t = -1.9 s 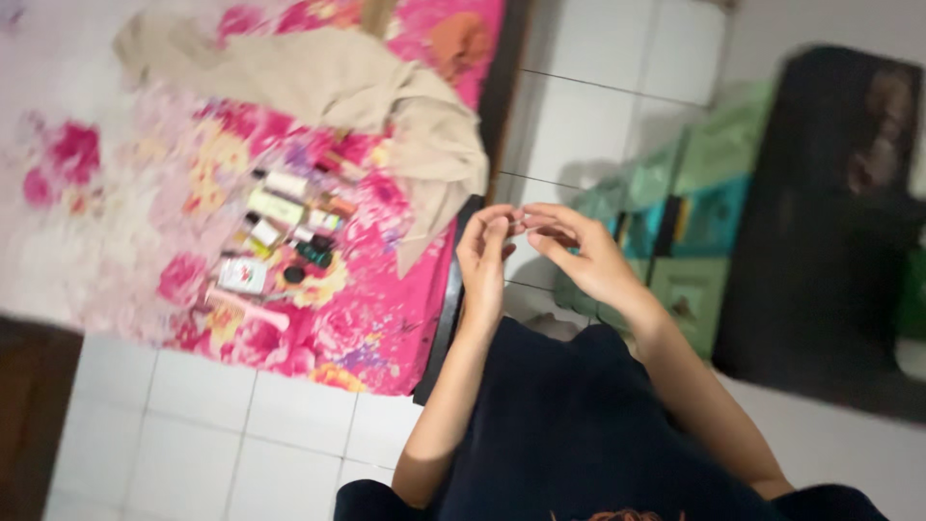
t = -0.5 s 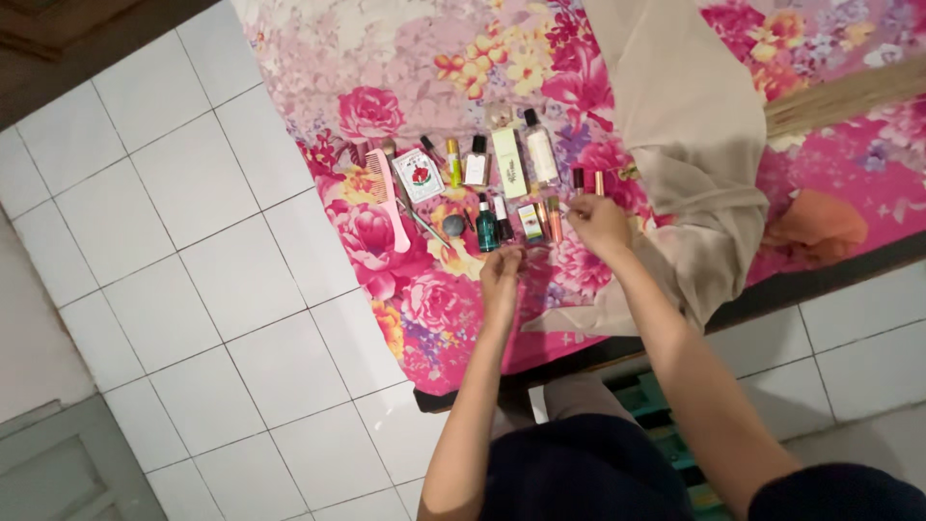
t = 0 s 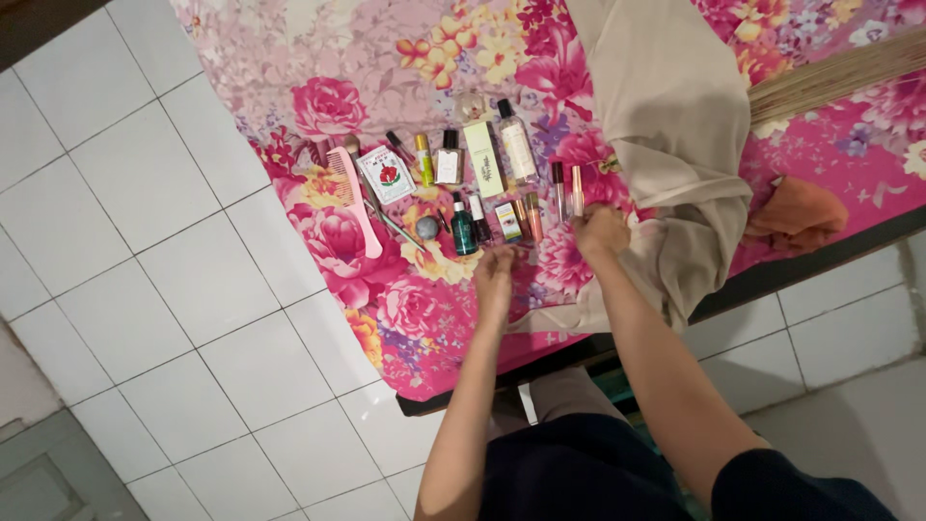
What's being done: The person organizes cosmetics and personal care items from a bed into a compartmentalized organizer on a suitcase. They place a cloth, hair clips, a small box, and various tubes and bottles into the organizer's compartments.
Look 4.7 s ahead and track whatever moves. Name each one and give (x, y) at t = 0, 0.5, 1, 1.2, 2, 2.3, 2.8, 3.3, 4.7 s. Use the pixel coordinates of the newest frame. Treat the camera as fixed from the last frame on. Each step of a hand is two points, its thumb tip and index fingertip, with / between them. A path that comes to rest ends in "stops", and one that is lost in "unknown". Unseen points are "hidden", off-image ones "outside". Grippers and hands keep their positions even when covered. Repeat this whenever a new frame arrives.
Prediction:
beige concealer tube with rose-gold cap: (577, 192) (538, 206) (523, 223) (526, 225) (553, 260) (614, 293) (825, 398) outside outside
lip gloss tube with dark red cap: (558, 190) (558, 190) (558, 190) (559, 184) (580, 253) (636, 297) (859, 425) outside outside
left hand: (508, 250)/(517, 251) (537, 235)/(535, 224) (526, 240)/(529, 233) (528, 246)/(531, 238) (554, 283)/(557, 272) (609, 324)/(612, 311) (790, 430)/(798, 407) outside outside
right hand: (573, 219)/(583, 216) (541, 243)/(545, 233) (565, 206)/(572, 199) (557, 212)/(567, 207) (580, 295)/(580, 281) (629, 345)/(633, 327) (810, 468)/(827, 446) outside outside

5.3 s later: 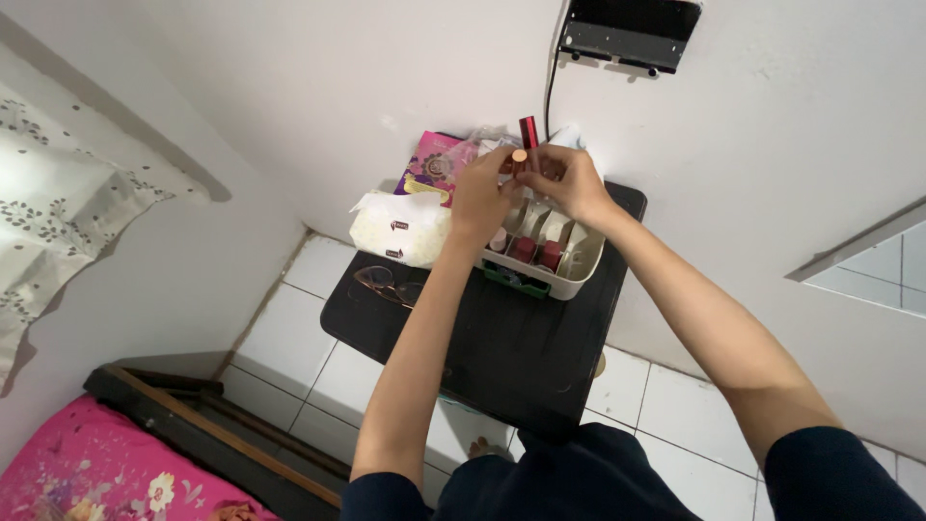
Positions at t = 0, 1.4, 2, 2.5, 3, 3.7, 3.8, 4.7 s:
beige concealer tube with rose-gold cap: (518, 165) (513, 178) (512, 177) (509, 180) (509, 181) (524, 192) (524, 192) hidden
lip gloss tube with dark red cap: (531, 143) (528, 178) hidden hidden hidden (516, 208) (516, 208) hidden
left hand: (515, 180)/(515, 149) (503, 190)/(501, 162) (514, 200)/(508, 176) (511, 197)/(501, 181) (509, 201)/(499, 184) (487, 255)/(467, 236) (477, 283)/(456, 257) outside
right hand: (522, 178)/(525, 170) (523, 202)/(527, 174) (517, 210)/(512, 181) (520, 201)/(528, 187) (522, 205)/(526, 190) (544, 221)/(546, 208) (553, 230)/(553, 213) outside

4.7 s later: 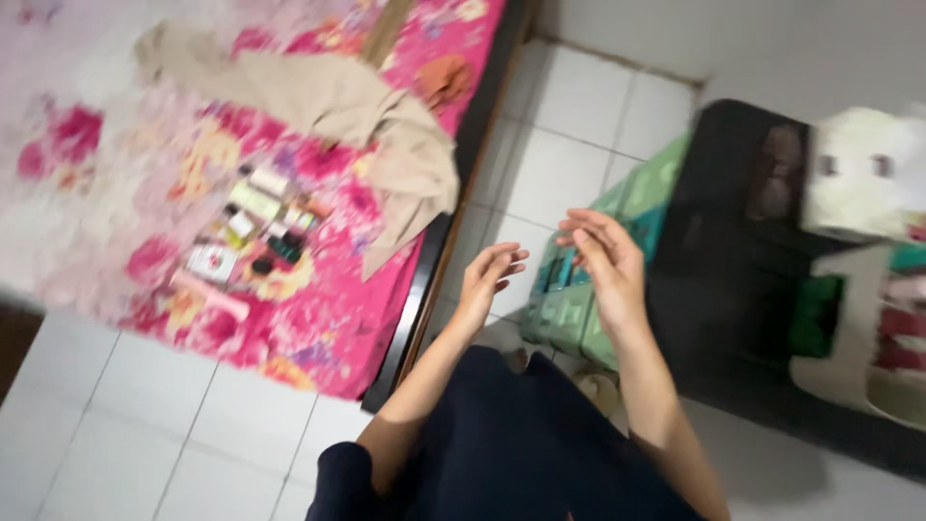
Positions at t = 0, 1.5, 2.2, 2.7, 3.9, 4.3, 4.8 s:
short lipstick with copper cap: hidden (302, 237) (302, 237) (308, 234) (358, 190) (404, 180) (520, 203)
coral lip tint with olive-gold cap: (313, 207) (313, 207) (296, 224) (308, 227) (359, 190) (403, 188) (525, 221)
left hand: (506, 257)/(517, 250) (303, 252)/(311, 251) (312, 264)/(317, 261) (306, 244)/(309, 244) (346, 199)/(363, 198) (400, 201)/(405, 187) (513, 230)/(523, 217)
right hand: (581, 235)/(573, 216) (320, 240)/(323, 232) (302, 240)/(312, 239) (317, 244)/(320, 244) (360, 217)/(367, 196) (396, 216)/(410, 188) (504, 247)/(526, 219)

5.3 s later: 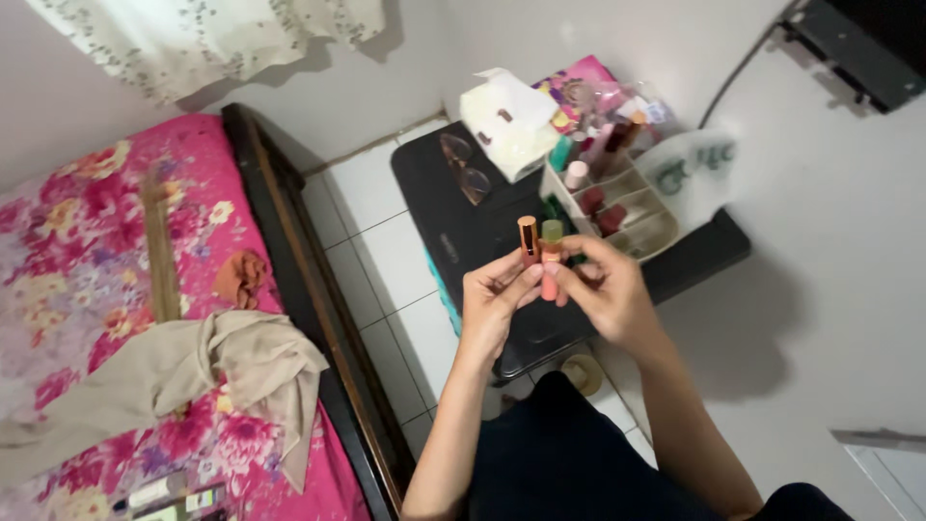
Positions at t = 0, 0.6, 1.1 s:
short lipstick with copper cap: (530, 240) (551, 155) (562, 117)
coral lip tint with olive-gold cap: (551, 260) (643, 133) (623, 127)
left hand: (537, 268)/(538, 244) (559, 181)/(556, 154) (566, 141)/(564, 117)
right hand: (554, 271)/(547, 254) (647, 132)/(661, 108) (625, 133)/(646, 106)

